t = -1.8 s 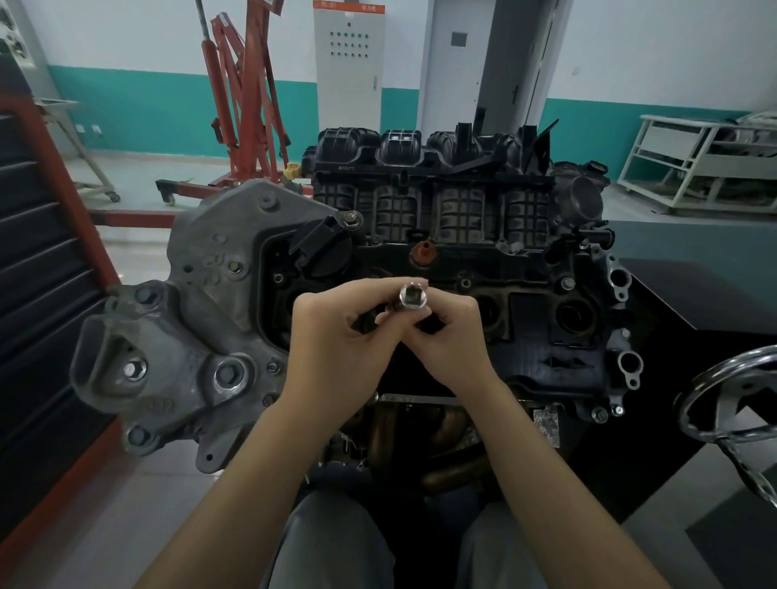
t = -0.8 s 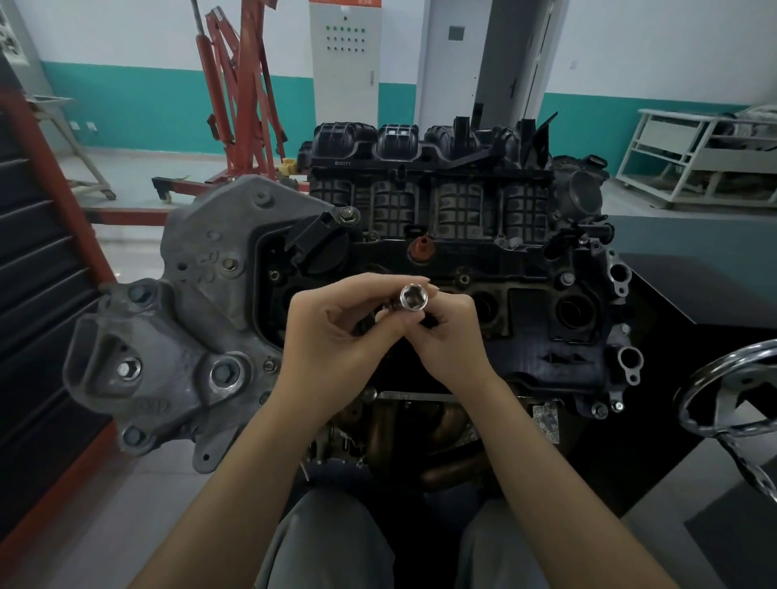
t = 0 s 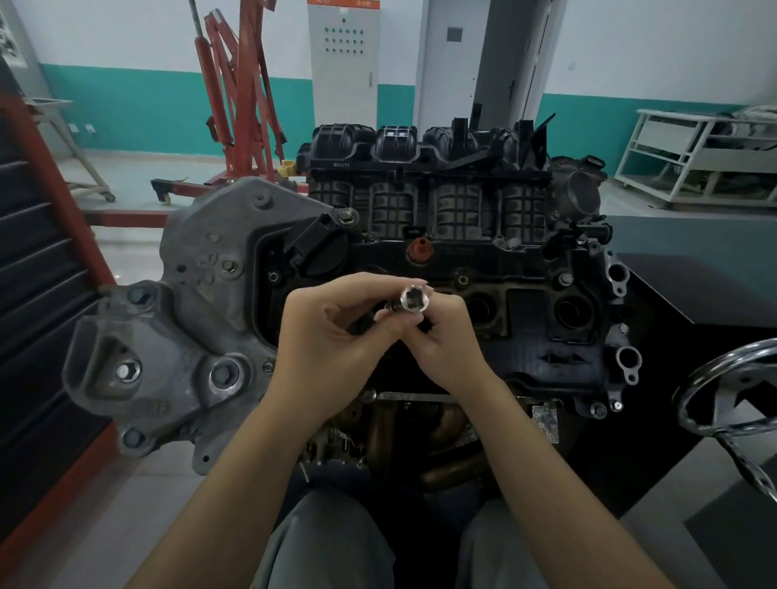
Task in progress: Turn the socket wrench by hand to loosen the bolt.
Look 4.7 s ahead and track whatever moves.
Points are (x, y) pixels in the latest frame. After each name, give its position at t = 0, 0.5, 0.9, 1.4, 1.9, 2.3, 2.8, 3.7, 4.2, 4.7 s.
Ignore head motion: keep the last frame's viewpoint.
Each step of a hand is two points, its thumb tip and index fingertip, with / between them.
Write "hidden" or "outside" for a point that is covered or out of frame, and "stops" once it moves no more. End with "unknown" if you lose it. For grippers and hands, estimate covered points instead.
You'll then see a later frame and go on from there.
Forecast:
chrome socket wrench extension: (412, 300) (412, 304) (413, 303) (412, 306) (411, 310) (413, 308) (422, 309) (416, 311) (413, 320) (411, 313)
left hand: (417, 314)/(424, 281) (420, 317)/(430, 283) (420, 312)/(433, 271) (423, 321)/(432, 277) (432, 321)/(432, 286) (428, 320)/(438, 288) (436, 327)/(439, 287) (428, 323)/(430, 286) (431, 325)/(430, 293) (423, 319)/(423, 295)

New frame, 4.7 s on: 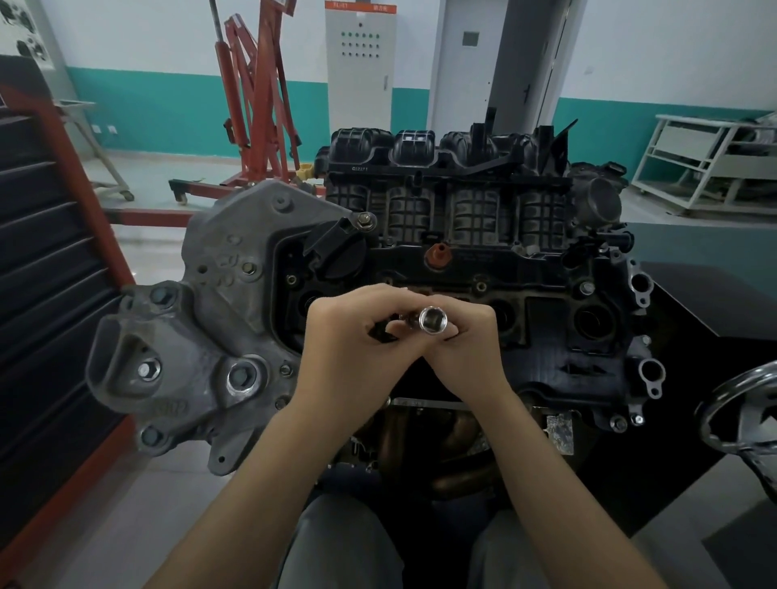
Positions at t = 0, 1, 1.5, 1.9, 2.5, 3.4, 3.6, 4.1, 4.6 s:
chrome socket wrench extension: (430, 319) (438, 314) (440, 313) (430, 314) (433, 313) (438, 311) (445, 303) (440, 310) (438, 310)
left hand: (443, 327)/(444, 302) (445, 320)/(453, 282) (440, 320)/(453, 289) (441, 322)/(445, 284) (448, 327)/(451, 290) (450, 321)/(444, 288) (442, 318)/(448, 281) (447, 323)/(457, 290) (452, 323)/(460, 288)

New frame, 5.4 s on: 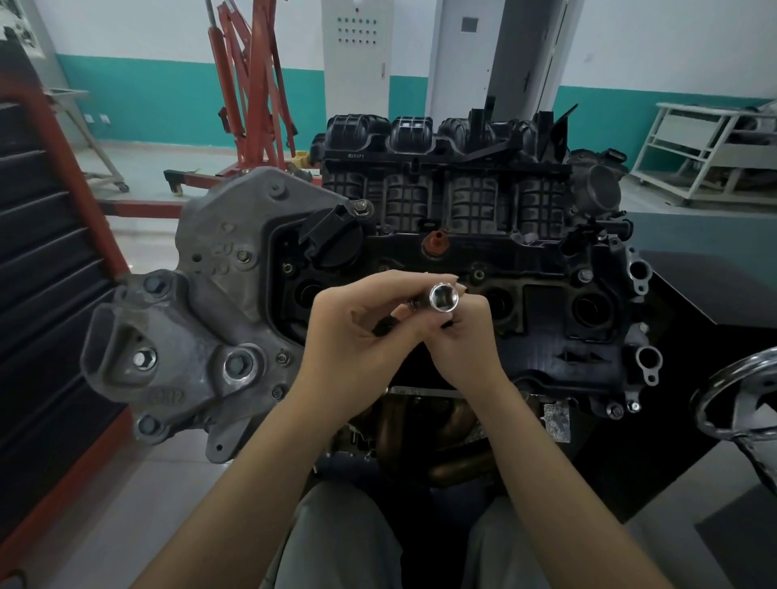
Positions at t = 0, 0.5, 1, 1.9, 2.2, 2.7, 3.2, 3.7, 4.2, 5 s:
left hand: (445, 310)/(452, 276) (444, 315)/(455, 279) (447, 315)/(449, 282) (443, 321)/(451, 282) (436, 307)/(448, 270) (442, 307)/(448, 271) (445, 309)/(442, 278) (440, 302)/(442, 277) stops

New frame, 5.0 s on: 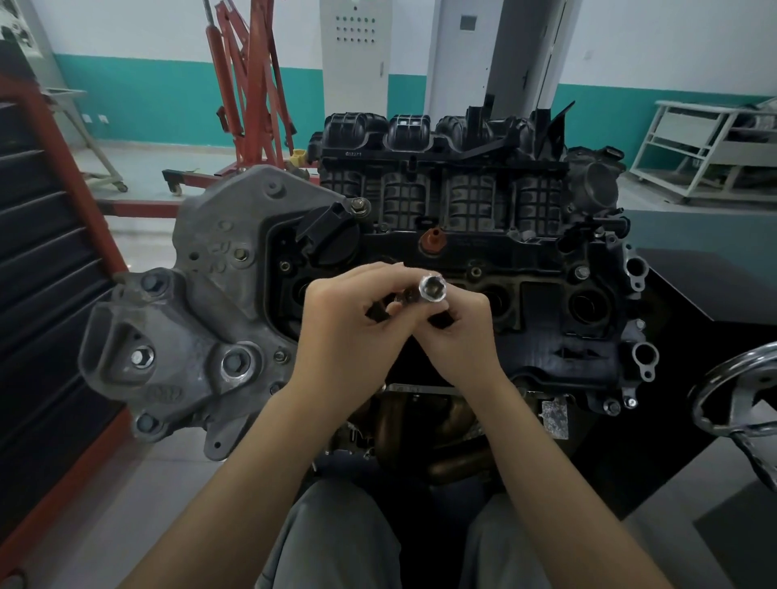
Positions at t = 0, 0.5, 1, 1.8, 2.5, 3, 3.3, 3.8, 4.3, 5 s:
chrome socket wrench extension: (430, 289) (425, 297) (422, 300) (426, 291) (436, 307) (420, 295) (423, 304) (435, 295) (425, 291) (433, 303)
left hand: (432, 296)/(439, 271) (427, 305)/(440, 274) (427, 308)/(441, 279) (436, 300)/(442, 274) (439, 309)/(438, 278) (436, 301)/(438, 277) (442, 308)/(441, 281) (442, 304)/(443, 276) (434, 299)/(442, 267) (445, 312)/(445, 281)

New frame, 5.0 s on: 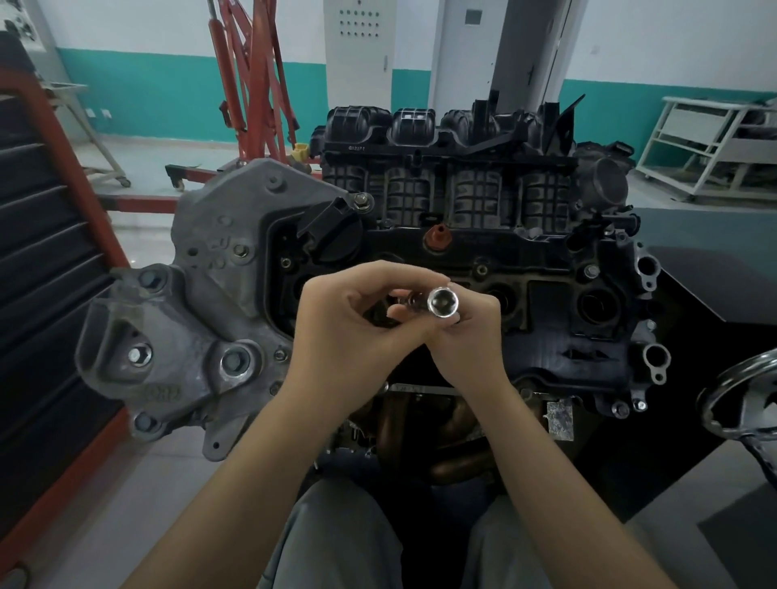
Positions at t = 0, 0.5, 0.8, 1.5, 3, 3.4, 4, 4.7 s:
chrome socket wrench extension: (437, 302) (434, 296) (440, 293) (433, 292) (449, 300) (448, 301) (442, 305) (457, 297)

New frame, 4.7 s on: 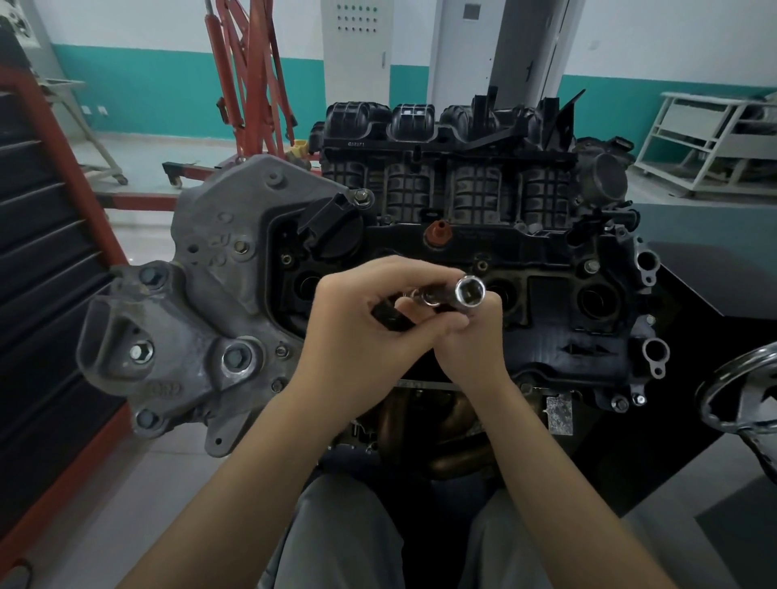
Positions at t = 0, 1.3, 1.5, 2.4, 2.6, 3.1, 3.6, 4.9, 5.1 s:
chrome socket wrench extension: (459, 293) (427, 287) (438, 287) (437, 283) (438, 285) (436, 284) (440, 291) (457, 294) (449, 288)
left hand: (458, 315)/(463, 272) (445, 302)/(449, 274) (444, 298)/(462, 263) (442, 295)/(458, 259) (449, 296)/(451, 255) (444, 293)/(450, 259) (450, 299)/(462, 261) (460, 306)/(473, 258) (455, 296)/(463, 258)
right hand: (400, 300)/(400, 289) (396, 298)/(385, 281) (397, 293)/(386, 278) (399, 290)/(387, 291) (387, 296)/(383, 279) (393, 290)/(388, 284) (396, 291)/(387, 292) (403, 289)/(393, 291) (395, 292)/(387, 282)

